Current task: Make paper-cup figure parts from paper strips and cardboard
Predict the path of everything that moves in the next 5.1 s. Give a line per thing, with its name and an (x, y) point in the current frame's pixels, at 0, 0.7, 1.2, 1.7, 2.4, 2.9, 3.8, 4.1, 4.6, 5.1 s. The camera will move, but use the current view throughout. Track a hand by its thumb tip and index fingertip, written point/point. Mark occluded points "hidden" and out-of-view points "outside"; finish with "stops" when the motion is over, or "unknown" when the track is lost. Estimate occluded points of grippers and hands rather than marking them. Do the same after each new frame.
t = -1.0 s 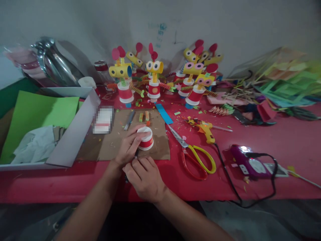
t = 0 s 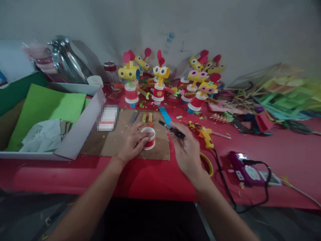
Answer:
red and white paper cup: (148, 139) (139, 138) (143, 141) (141, 140) (143, 134) (148, 137) (125, 124) (114, 146) (119, 142) (112, 151)
black marker pen: (172, 130) (143, 121) (141, 130) (140, 125) (169, 126) (152, 165) (171, 168) (166, 166) (178, 124) (172, 125)
left hand: (148, 138)/(153, 134) (155, 144)/(156, 136) (160, 146)/(159, 135) (158, 145)/(155, 134) (151, 144)/(153, 136) (145, 144)/(154, 136) (122, 124)/(116, 114) (107, 148)/(98, 139) (118, 151)/(110, 141) (124, 151)/(113, 142)
right hand: (171, 135)/(168, 124) (128, 116)/(134, 121) (123, 127)/(129, 131) (123, 122)/(130, 124) (162, 122)/(163, 127) (151, 168)/(148, 165) (172, 182)/(168, 176) (169, 182)/(163, 174) (176, 130)/(173, 123) (169, 127)/(167, 120)

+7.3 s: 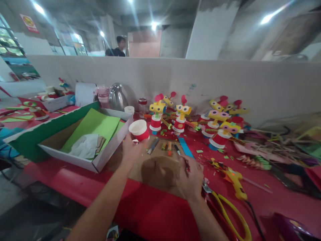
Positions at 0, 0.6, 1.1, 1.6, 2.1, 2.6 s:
red and white paper cup: (139, 131) (151, 137) (147, 138) stops
scissors with red and yellow handles: (212, 195) (212, 195) (214, 199) (249, 226) (220, 161) hidden
small brown cardboard piece: (163, 172) (163, 172) (165, 176) (161, 172) (172, 159) (182, 150)
left hand: (147, 141)/(139, 132) (149, 145)/(148, 138) (167, 182)/(164, 163) (161, 165)/(153, 153) (174, 156)/(173, 141) (177, 157)/(175, 159)
right hand: (181, 160)/(180, 157) (192, 162)/(189, 157) (225, 218)/(215, 199) (237, 225)/(234, 197) (183, 153)/(188, 148) unknown

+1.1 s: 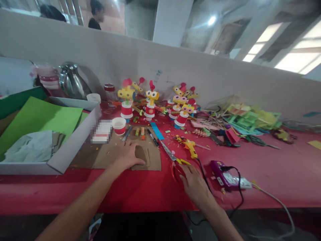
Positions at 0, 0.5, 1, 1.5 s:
scissors with red and yellow handles: (177, 162) (195, 169) (175, 126) hidden
small brown cardboard piece: (140, 157) (135, 155) (146, 139) (153, 128)
left hand: (142, 162)/(138, 147) (134, 147)/(126, 139) (145, 137)/(144, 124) (148, 137)/(146, 140)
right hand: (184, 174)/(179, 164) (191, 174)/(189, 157) (152, 133)/(156, 128) unknown

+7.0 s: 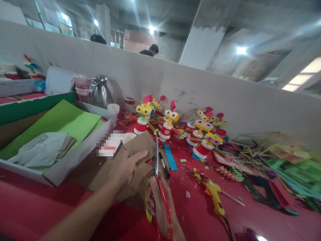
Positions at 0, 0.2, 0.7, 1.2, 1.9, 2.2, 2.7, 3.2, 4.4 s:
scissors with red and yellow handles: (156, 178) (156, 178) (155, 177) (158, 176) (161, 176) (161, 176) (160, 176) hidden (175, 172)
small brown cardboard piece: (140, 147) (140, 147) (140, 146) (141, 147) (143, 149) (143, 149) (142, 149) (139, 147) (170, 141)
left hand: (149, 151)/(150, 151) (148, 151)/(150, 150) (147, 149)/(148, 147) (149, 151)/(151, 150) (152, 154)/(152, 150) (151, 154)/(152, 152) (149, 154)/(151, 149) (144, 151)/(148, 149) (164, 175)/(167, 165)
right hand: (151, 176)/(148, 183) (151, 177)/(150, 184) (153, 177)/(146, 176) (157, 178)/(152, 171) (156, 178)/(151, 174) (161, 177)/(152, 175) (159, 175)/(151, 176) unknown

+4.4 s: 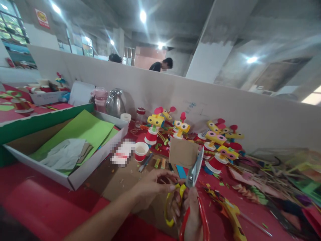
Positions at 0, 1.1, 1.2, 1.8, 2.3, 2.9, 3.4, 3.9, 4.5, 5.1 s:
scissors with red and yellow handles: (189, 187) (172, 189) (171, 190) (174, 187) (174, 189) (173, 190) (172, 189) (168, 191) (172, 189) (173, 190)
small brown cardboard piece: (183, 153) (157, 157) (157, 158) (159, 158) (158, 159) (156, 158) stops
left hand: (178, 189)/(180, 178) (162, 160)/(162, 154) (162, 161)/(161, 153) (163, 163)/(163, 160) (163, 163)/(163, 160) (160, 162)/(160, 157) (159, 158)/(156, 152) (163, 162)/(160, 161) (165, 166)/(164, 167) (163, 164)/(162, 164)
right hand: (182, 188)/(177, 179) (175, 189)/(165, 200) (176, 189)/(165, 201) (178, 188)/(167, 196) (180, 188)/(168, 196) (178, 188)/(164, 190) (174, 188)/(164, 194) (171, 189)/(161, 194) (175, 190)/(166, 198) (176, 188)/(165, 193)

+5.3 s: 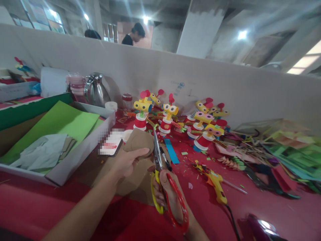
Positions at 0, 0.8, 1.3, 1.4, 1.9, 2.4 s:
left hand: (149, 149)/(148, 148) (145, 149)/(146, 147) (144, 148)/(144, 139) (145, 146)/(145, 138) (148, 148)/(147, 142) (150, 149)/(149, 143)

